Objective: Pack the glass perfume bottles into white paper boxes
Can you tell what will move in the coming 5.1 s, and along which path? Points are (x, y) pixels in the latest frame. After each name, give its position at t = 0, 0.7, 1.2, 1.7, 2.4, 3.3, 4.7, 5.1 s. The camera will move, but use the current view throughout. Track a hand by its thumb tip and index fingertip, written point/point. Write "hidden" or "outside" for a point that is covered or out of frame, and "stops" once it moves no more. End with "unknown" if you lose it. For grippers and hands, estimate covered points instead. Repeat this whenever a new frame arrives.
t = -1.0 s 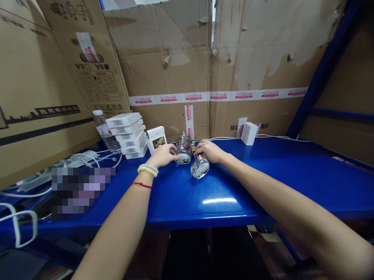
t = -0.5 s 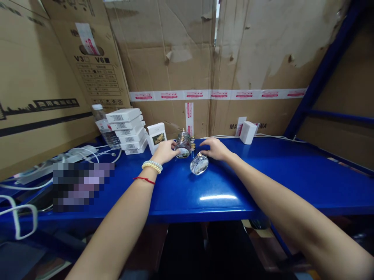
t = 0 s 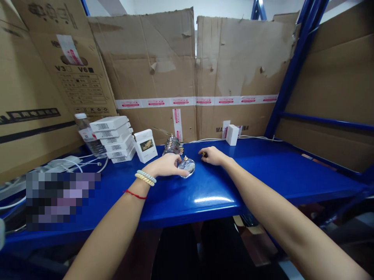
round glass perfume bottle: (187, 166) (199, 158) (201, 159) stops
gold bottle cap: (203, 155) (215, 146) (214, 156) (214, 156) (213, 155) (213, 155) (210, 136) (201, 151)
left hand: (188, 172)/(181, 166) (197, 162)/(194, 151) (196, 161)/(196, 156) (196, 161)/(196, 156) (196, 161)/(196, 150) (191, 158)/(195, 148) (198, 161)/(199, 155) (197, 161)/(198, 154)
right hand: (204, 159)/(198, 155) (214, 151)/(212, 147) (213, 161)/(210, 156) (213, 162)/(211, 155) (210, 162)/(205, 148) (213, 150)/(209, 146) (210, 138)/(214, 133) (202, 159)/(202, 149)

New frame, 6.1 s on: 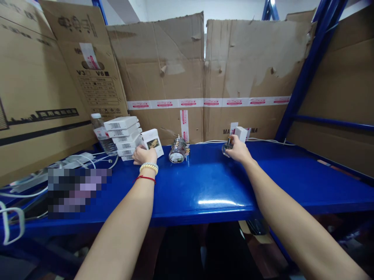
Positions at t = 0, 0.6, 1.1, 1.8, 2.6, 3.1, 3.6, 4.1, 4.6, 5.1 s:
white paper perfume box: (152, 143) (210, 136) (211, 153) (210, 155) stops
left hand: (153, 148)/(145, 146) (205, 148)/(197, 137) (201, 145)/(201, 141) (209, 151)/(203, 153) (211, 158)/(204, 148) (209, 156)/(203, 149) (209, 156)/(201, 152) (208, 155)/(201, 149) stops
right hand: (226, 149)/(228, 137) (204, 155)/(202, 142) (215, 160)/(205, 148) (215, 164)/(207, 157) (216, 147)/(213, 139) (216, 146)/(215, 142) (215, 145)/(217, 144) (233, 139)/(234, 137) (228, 145)/(233, 145) (230, 151)/(231, 143)

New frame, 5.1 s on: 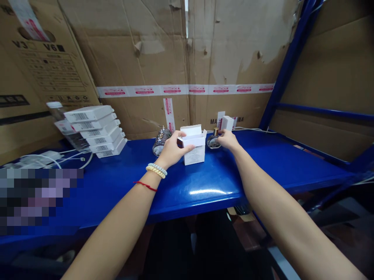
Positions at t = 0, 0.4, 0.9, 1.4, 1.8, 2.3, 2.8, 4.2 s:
round glass perfume bottle: (214, 142) (215, 143) (216, 125) (200, 135) (199, 136) (197, 140) (195, 138) hidden
gold bottle cap: (216, 132) (216, 132) (228, 117) (208, 121) (206, 123) (201, 127) (199, 128) hidden
white paper perfume box: (194, 146) (194, 146) (195, 151) (192, 161) (192, 161) (192, 161) (193, 158) (194, 147)
right hand: (217, 141)/(218, 133) (211, 140)/(219, 134) (216, 125)/(219, 125) (202, 133)/(206, 134) (203, 133)/(205, 136) (200, 140)/(199, 140) (198, 141)/(195, 132) (207, 128)/(206, 128)

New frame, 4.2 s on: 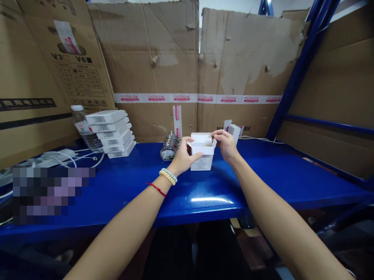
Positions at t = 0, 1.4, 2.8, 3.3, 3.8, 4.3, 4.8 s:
left hand: (201, 154)/(192, 142) (194, 144)/(194, 141) (192, 139)/(193, 145) (195, 143)/(191, 142) (194, 143)/(193, 144) (193, 144)/(194, 144) (195, 151)/(193, 148)
right hand: (215, 136)/(214, 136) (214, 137)/(209, 139) (209, 134)/(215, 145) (208, 142)/(211, 141) (207, 142)/(208, 143) (206, 142)/(207, 142) (205, 149)/(210, 147)

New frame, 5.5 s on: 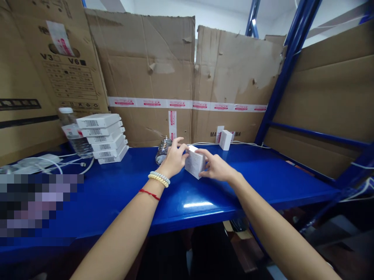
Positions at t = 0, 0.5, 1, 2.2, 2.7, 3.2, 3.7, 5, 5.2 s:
white paper perfume box: (195, 162) (218, 159) (231, 153) (220, 140) stops
white paper perfume box: (98, 121) (98, 121) (98, 121) (98, 121) (98, 121) (98, 121) (98, 121) (125, 104) (193, 128)
left hand: (185, 153)/(188, 150) (176, 148)/(175, 137) (166, 144)/(162, 135) (170, 148)/(166, 139) (168, 147)/(164, 137) (155, 144)/(156, 139) (162, 142)/(158, 139) (133, 116)/(110, 105) (187, 144)/(176, 127)
right hand: (199, 175)/(194, 153) (220, 169)/(222, 150) (230, 167)/(233, 144) (217, 151)/(223, 132) (216, 143)/(236, 135) (203, 145)/(210, 138) (195, 162)/(197, 158) (192, 156)/(194, 153) (198, 137)/(194, 137)

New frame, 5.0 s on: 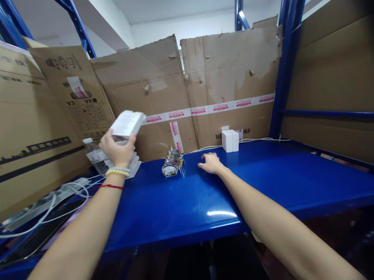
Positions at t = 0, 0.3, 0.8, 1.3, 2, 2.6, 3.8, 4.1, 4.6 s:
white paper perfume box: (127, 127) (188, 137) (199, 153) (196, 154) (188, 158) stops
round glass perfume bottle: (169, 170) (169, 170) (169, 170) (169, 172) (166, 175) (166, 178) (175, 179) stops
spray pump with dip tube: hidden hidden hidden hidden hidden hidden (196, 171) (188, 174) (194, 169)
left hand: (135, 136)/(116, 131) (187, 153)/(174, 139) (168, 156)/(166, 148) (170, 167)/(165, 165) (166, 176)/(163, 168) (165, 181)/(164, 172) (174, 182)/(172, 173) stops
right hand: (198, 163)/(201, 159) (197, 145)/(196, 144) (204, 160)/(206, 152) unknown

